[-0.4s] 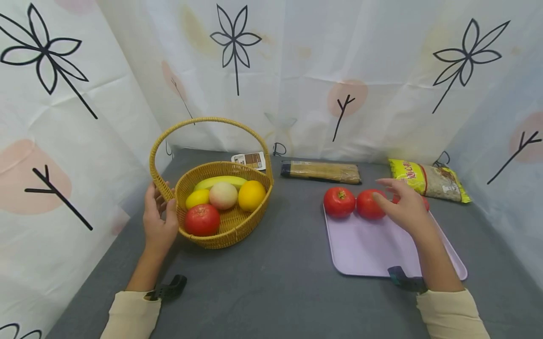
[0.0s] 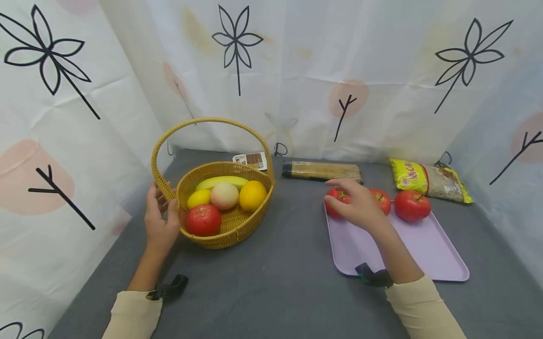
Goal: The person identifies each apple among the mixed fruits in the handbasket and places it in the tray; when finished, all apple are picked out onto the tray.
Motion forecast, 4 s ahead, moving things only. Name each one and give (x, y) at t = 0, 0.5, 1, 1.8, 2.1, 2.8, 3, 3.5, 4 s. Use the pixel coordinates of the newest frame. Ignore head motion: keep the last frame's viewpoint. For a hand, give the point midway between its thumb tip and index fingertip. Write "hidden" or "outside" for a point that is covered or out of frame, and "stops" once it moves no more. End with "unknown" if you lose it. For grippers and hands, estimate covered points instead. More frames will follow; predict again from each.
red apple with pale speckles: (204, 220) (204, 220) (204, 220) (203, 220) (204, 220) (204, 217) (205, 214) (208, 213) (218, 212)
right hand: (326, 192) (261, 217) (223, 221) (201, 222) (202, 220) (201, 216) (202, 212) (203, 212) (213, 212)

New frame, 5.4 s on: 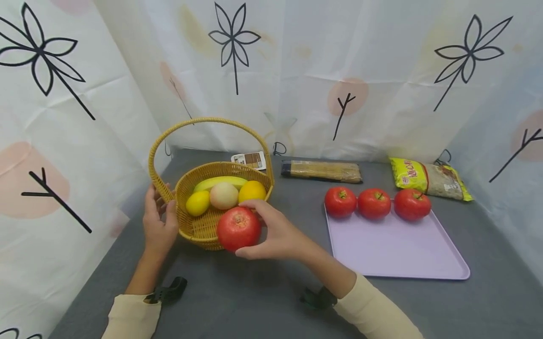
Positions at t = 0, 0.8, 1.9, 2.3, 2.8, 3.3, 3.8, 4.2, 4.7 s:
red apple with pale speckles: (239, 230) (242, 233) (249, 232) (260, 229) (275, 226) (286, 223) (306, 223) (326, 225) (348, 230)
right hand: (235, 230) (238, 233) (245, 234) (257, 229) (272, 226) (285, 223) (306, 225) (326, 226) (347, 229)

